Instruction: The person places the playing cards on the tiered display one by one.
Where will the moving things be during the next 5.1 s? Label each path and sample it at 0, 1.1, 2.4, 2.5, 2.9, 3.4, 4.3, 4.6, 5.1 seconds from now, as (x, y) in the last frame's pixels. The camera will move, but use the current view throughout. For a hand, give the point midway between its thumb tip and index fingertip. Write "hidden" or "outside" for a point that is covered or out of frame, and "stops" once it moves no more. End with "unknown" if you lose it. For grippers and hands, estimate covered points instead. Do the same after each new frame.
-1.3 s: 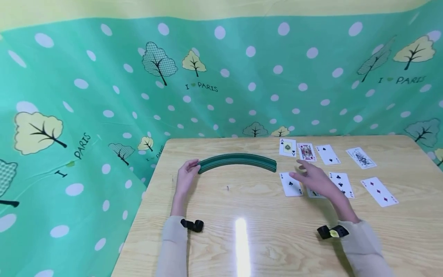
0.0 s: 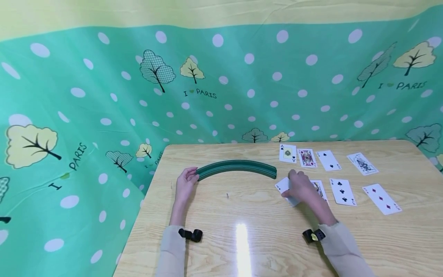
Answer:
ace of clubs playing card: (289, 192) (294, 161) (295, 155) (295, 154) (296, 152) (299, 151) (292, 148) (291, 148) (283, 145)
right hand: (285, 188) (295, 155) (299, 148) (299, 148) (299, 144) (302, 144) (295, 141) (293, 141) (287, 137)

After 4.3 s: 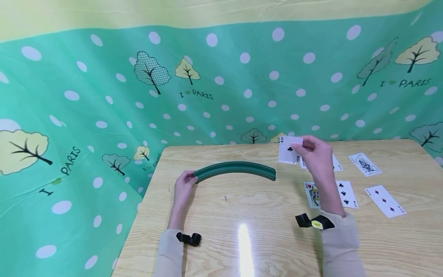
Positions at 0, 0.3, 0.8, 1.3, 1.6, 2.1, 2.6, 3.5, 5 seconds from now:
ace of clubs playing card: (290, 149) (289, 149) (281, 146) (276, 145) (271, 145) (267, 146) (263, 147) (251, 152) (248, 150)
right hand: (293, 142) (291, 141) (284, 138) (280, 137) (276, 137) (271, 139) (267, 140) (255, 144) (251, 143)

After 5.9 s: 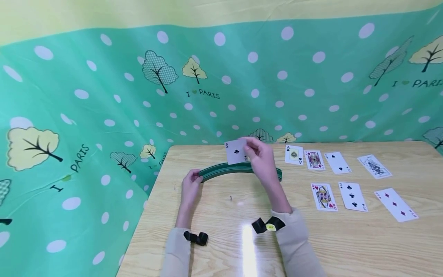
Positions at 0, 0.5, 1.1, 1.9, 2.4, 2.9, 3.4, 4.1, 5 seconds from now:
ace of clubs playing card: (237, 152) (234, 154) (234, 154) (229, 155) (222, 158) (219, 159) (217, 159) (213, 160) (206, 162)
right hand: (241, 144) (236, 146) (236, 147) (231, 149) (224, 154) (220, 156) (218, 155) (214, 156) (206, 157)

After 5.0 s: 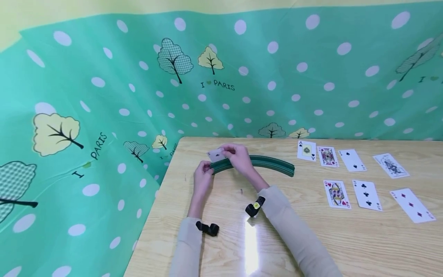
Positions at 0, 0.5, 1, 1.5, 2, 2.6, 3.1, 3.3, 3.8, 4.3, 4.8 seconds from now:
ace of spades playing card: (307, 151) (307, 151) (307, 151) (307, 151) (305, 155) (303, 160) (302, 160) (301, 161) (301, 161) (309, 156) (314, 147)
right hand: (218, 151) (219, 152) (256, 143) (298, 148) (300, 161) (299, 164) (301, 162) (302, 164) (302, 166) (309, 157) (312, 143)

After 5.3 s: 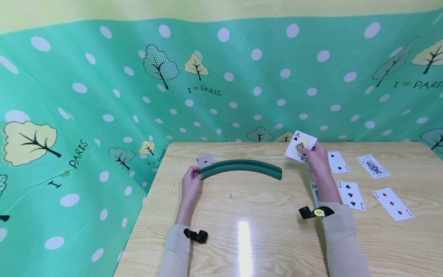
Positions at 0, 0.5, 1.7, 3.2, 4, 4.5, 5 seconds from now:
ace of spades playing card: (300, 146) (297, 144) (293, 144) (287, 146) (284, 146) (272, 150) (272, 153)
right hand: (301, 142) (301, 142) (298, 140) (291, 141) (288, 143) (278, 148) (274, 150)

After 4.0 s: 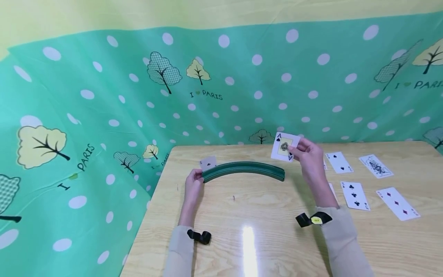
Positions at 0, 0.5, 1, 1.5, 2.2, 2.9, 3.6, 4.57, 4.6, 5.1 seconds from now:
ace of spades playing card: (285, 147) (274, 151) (274, 154) (272, 155) (268, 153) (249, 153) (234, 160) (226, 165) (226, 165) (219, 163)
right hand: (289, 144) (280, 148) (276, 151) (275, 149) (272, 150) (254, 150) (239, 155) (231, 158) (230, 158) (224, 156)

